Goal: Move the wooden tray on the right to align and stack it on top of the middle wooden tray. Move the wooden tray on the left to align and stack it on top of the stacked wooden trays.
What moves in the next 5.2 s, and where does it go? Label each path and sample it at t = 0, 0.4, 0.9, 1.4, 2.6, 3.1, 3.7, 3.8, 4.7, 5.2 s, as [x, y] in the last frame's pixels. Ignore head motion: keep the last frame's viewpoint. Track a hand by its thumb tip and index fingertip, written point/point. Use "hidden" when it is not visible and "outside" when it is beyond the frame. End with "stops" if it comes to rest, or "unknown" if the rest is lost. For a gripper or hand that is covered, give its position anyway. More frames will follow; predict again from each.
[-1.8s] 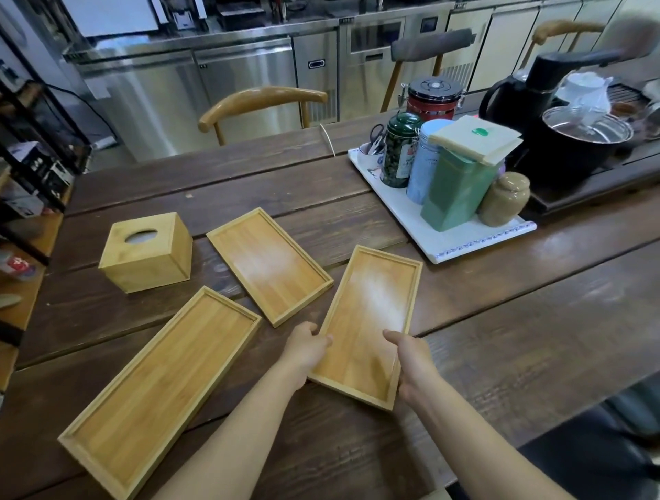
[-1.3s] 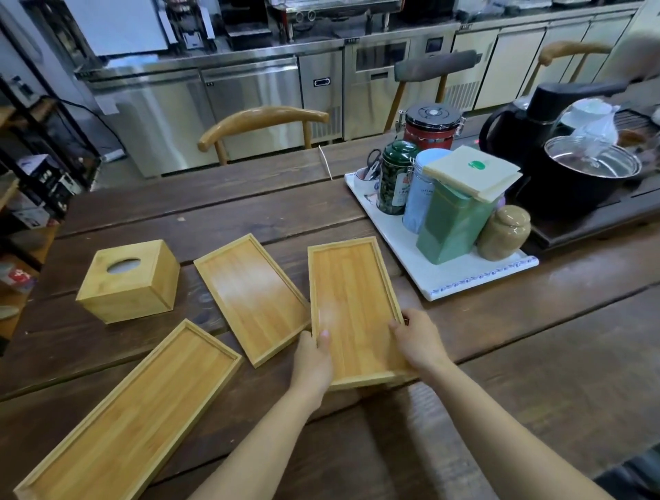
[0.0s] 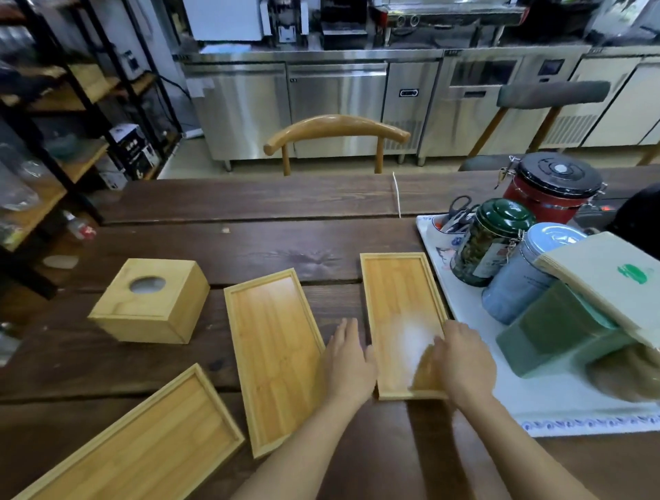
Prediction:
rectangular wooden tray: [405, 321] [314, 365] stops
rectangular wooden tray: [276, 353] [281, 352] [291, 356] [385, 311] [414, 316] stops
rectangular wooden tray: [139, 454] [139, 454] [139, 454] [139, 454] [139, 454] [139, 473] [198, 380] [216, 340] [422, 301] [416, 312]
left hand: [365, 340]/[349, 311] [275, 360]/[224, 354] [254, 380]/[267, 371] [352, 329]/[349, 304] [185, 368]/[157, 357] outside [17, 422]/[26, 384] [27, 404]/[80, 348] [397, 329]/[381, 296] [385, 347]/[365, 310]
right hand: [444, 340]/[446, 336] [303, 355]/[332, 321] [322, 344]/[322, 347] [424, 311]/[419, 322] [285, 340]/[301, 323] [170, 424]/[208, 379] [291, 318]/[291, 319] [321, 310]/[315, 314] [478, 329]/[469, 335] [465, 339]/[466, 332]

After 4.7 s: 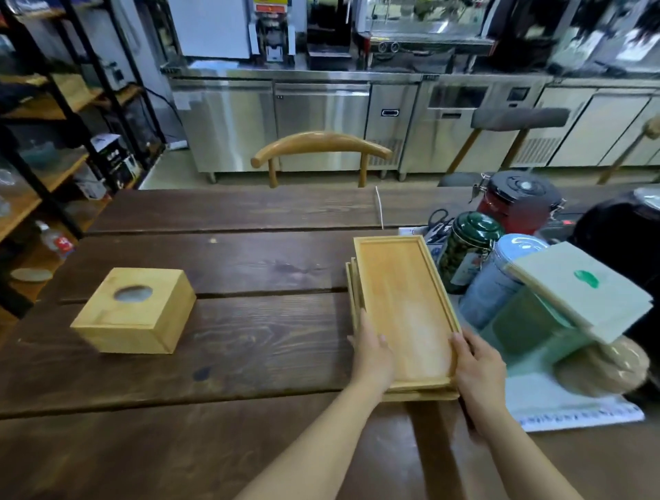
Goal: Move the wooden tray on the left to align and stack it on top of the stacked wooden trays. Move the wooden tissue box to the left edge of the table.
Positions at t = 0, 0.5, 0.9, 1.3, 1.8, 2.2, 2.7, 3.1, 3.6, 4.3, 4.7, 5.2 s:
rectangular wooden tray: [404, 307] [399, 318] [401, 320] [400, 319] [400, 319] [400, 319] [392, 307] [392, 307] [392, 307] [392, 307] hidden hidden
wooden tissue box: [136, 308] [136, 308] [136, 308] [136, 308] [136, 308] [136, 308] [136, 308] [136, 308] [136, 308] [71, 378] outside outside
left hand: [381, 333]/[366, 302] [371, 352]/[351, 316] [374, 318]/[346, 304] [369, 295]/[354, 283] [368, 306]/[350, 287] [369, 311]/[351, 290] [347, 306]/[332, 293] [184, 296]/[171, 275] [106, 315]/[88, 308] [29, 360]/[6, 371] outside outside
right hand: [457, 332]/[448, 338] [445, 343]/[446, 337] [429, 321]/[439, 313] [415, 298]/[413, 292] [421, 304]/[412, 293] [420, 306]/[410, 291] [425, 287]/[437, 284] [286, 279]/[306, 265] [157, 288]/[191, 259] [92, 360]/[121, 340] outside outside

